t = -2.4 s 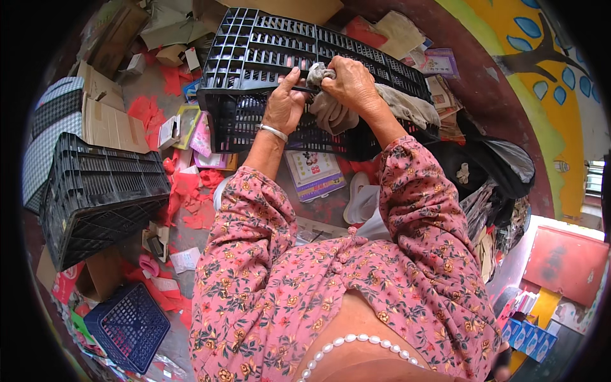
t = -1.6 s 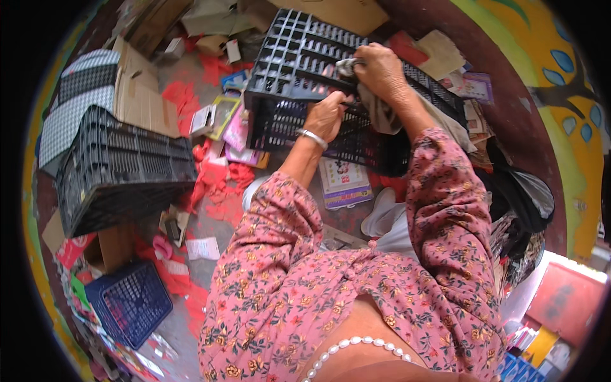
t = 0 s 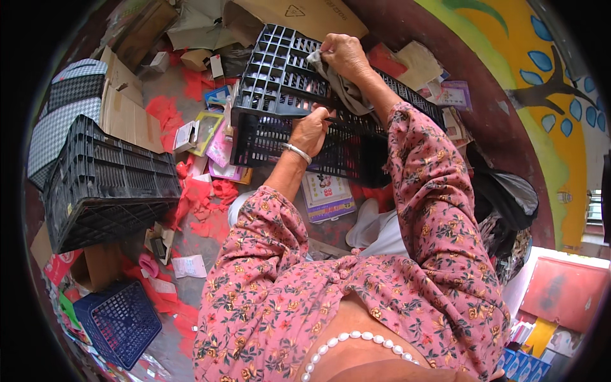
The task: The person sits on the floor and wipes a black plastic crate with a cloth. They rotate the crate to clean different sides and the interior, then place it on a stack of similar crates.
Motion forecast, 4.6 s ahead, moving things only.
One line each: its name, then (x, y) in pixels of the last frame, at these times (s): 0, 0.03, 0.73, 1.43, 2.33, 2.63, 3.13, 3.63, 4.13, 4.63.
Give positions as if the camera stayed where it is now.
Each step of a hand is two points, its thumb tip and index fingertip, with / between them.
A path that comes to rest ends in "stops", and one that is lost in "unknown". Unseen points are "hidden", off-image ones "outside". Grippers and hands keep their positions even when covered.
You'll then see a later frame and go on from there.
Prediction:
black plastic crate: (329, 103) (328, 103) (314, 99) (316, 98) (304, 104) (305, 104) (305, 104) (310, 101) (305, 102) (313, 103)
beige cleaning cloth: (344, 84) (339, 82) (327, 61) (362, 76) (318, 67) (319, 66) (307, 52) (314, 55) (317, 42) (305, 56)
right hand: (323, 54)/(323, 50) (316, 52)/(317, 48) (304, 31)/(301, 28) (358, 38)/(364, 39) (282, 34)/(290, 36) (291, 38)/(293, 40) (285, 28)/(279, 22) (278, 34)/(285, 31) (297, 0)/outside (280, 35)/(276, 26)

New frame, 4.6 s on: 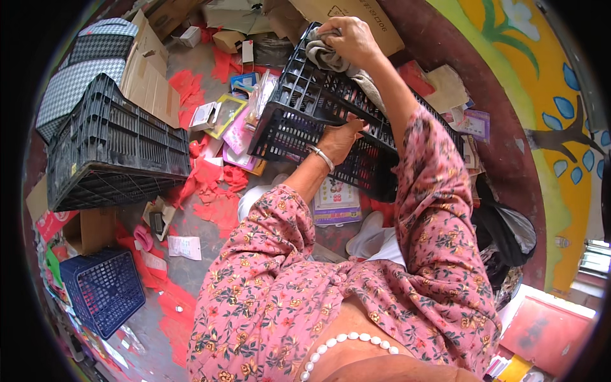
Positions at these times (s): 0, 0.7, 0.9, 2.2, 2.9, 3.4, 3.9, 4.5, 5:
black plastic crate: (342, 113) (350, 120) (357, 112) (357, 115) (350, 116) (373, 118) (365, 120) (371, 114) (357, 115)
beige cleaning cloth: (344, 65) (376, 93) (381, 108) (358, 85) (349, 72) (391, 102) (391, 107) (394, 105) (343, 69)
left hand: (362, 123)/(362, 112) (356, 130)/(363, 119) (345, 111)/(361, 108) (357, 122)/(357, 114) (356, 124)/(360, 118) (358, 127)/(367, 119) (362, 123)/(362, 107) (354, 124)/(354, 111) (360, 125)/(361, 124)
right hand: (324, 38)/(321, 29) (299, 77)/(295, 71) (285, 108)/(281, 101) (334, 38)/(337, 29) (332, 24)/(329, 22) (295, 50)/(297, 42) (328, 87)/(334, 69) (324, 65)/(325, 60) (335, 25)/(341, 13)

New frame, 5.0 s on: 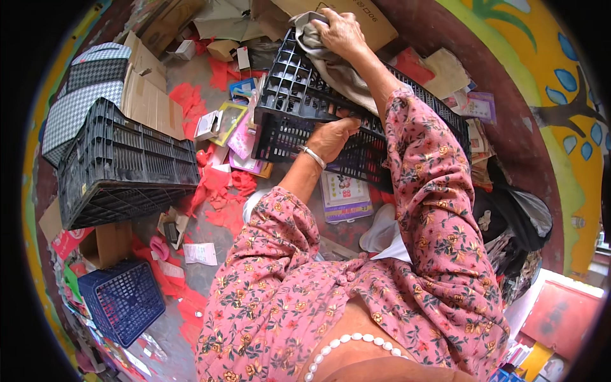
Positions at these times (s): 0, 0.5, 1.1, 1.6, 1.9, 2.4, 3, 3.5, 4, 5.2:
black plastic crate: (351, 110) (365, 109) (346, 109) (360, 110) (353, 109) (355, 118) (365, 119) (387, 128) (377, 122) (332, 131)
beige cleaning cloth: (334, 65) (365, 93) (297, 28) (360, 100) (373, 88) (375, 91) (412, 112) (395, 115) (437, 136) (422, 129)
left hand: (356, 120)/(357, 118) (346, 120)/(353, 111) (350, 129)/(358, 117) (329, 125)/(345, 118) (350, 121)/(357, 107) (350, 130)/(355, 120) (345, 125)/(345, 103) (323, 98)/(337, 90) (328, 114)/(324, 85) (321, 134)/(322, 134)
right hand: (319, 23)/(324, 10) (271, 100)/(268, 89) (289, 18)/(298, 18) (265, 121)/(270, 106) (267, 57)/(272, 49) (295, 59)/(304, 56) (433, 107)/(438, 110) (372, 110)/(377, 107) (457, 147)/(461, 146) (415, 136)/(431, 126)

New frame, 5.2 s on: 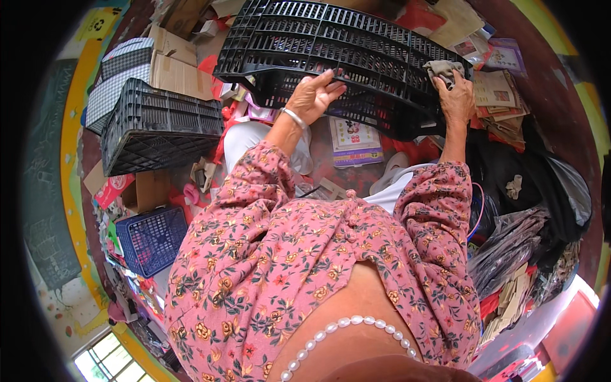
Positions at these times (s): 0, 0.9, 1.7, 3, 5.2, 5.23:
black plastic crate: (339, 69) (364, 65) (364, 63) (369, 53) (362, 55) (362, 56)
beige cleaning cloth: (444, 72) (471, 94) (454, 87) (473, 87) (469, 115) (473, 117)
left hand: (327, 72)/(329, 73) (347, 81)/(353, 84) (359, 64)/(391, 37) (362, 65)/(393, 39) (368, 68)/(396, 41) (368, 68)/(396, 41)
right hand: (436, 79)/(454, 70) (479, 109)/(483, 106) (453, 98)/(452, 89) (467, 60)/(471, 59) (469, 128)/(471, 119) (475, 130)/(479, 121)

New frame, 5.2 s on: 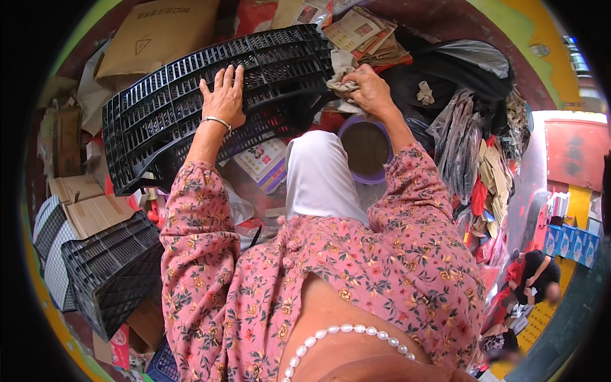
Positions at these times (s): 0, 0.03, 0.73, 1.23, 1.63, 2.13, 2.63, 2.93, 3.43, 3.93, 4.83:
beige cleaning cloth: (342, 78) (347, 78) (314, 57) (386, 77) (328, 61) (354, 73) (324, 65) (331, 64) (321, 43) (376, 54) (344, 63)
left hand: (232, 108)/(239, 67) (232, 108)/(239, 67) (233, 97)/(238, 63) (232, 95)/(239, 61) unknown
right hand: (349, 90)/(346, 81) (356, 87)/(353, 77) (303, 56)/(305, 48) (386, 69)/(389, 62) (329, 64)/(326, 57) (362, 72)/(358, 65) (332, 68)/(336, 52) (335, 59)/(345, 50) (322, 53)/(321, 40) (384, 53)/(384, 42) (358, 75)/(350, 66)

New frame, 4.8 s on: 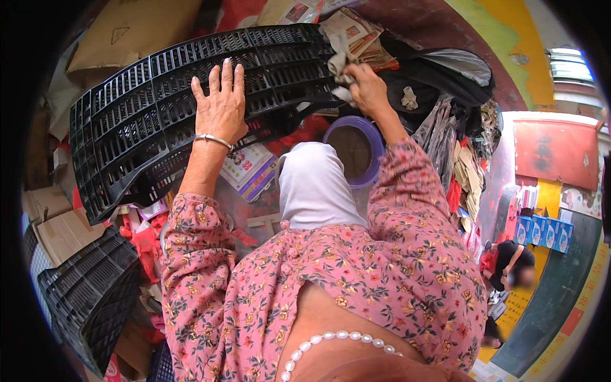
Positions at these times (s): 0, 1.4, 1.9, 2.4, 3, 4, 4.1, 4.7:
beige cleaning cloth: (341, 69) (398, 93) (334, 69) (342, 81) (346, 57) (373, 57) (334, 45) (315, 39)
left hand: (230, 109)/(240, 65) (238, 96)/(245, 64) (234, 101)/(250, 67) (237, 101)/(250, 71) (237, 105)/(254, 69) (246, 109)/(256, 77) unknown
right hand: (354, 82)/(347, 72) (401, 82)/(401, 80) (341, 44)/(347, 48) (343, 79)/(346, 77) (352, 26)/(355, 28) (374, 46)/(377, 39) (341, 33)/(345, 26) (329, 19)/(328, 20)

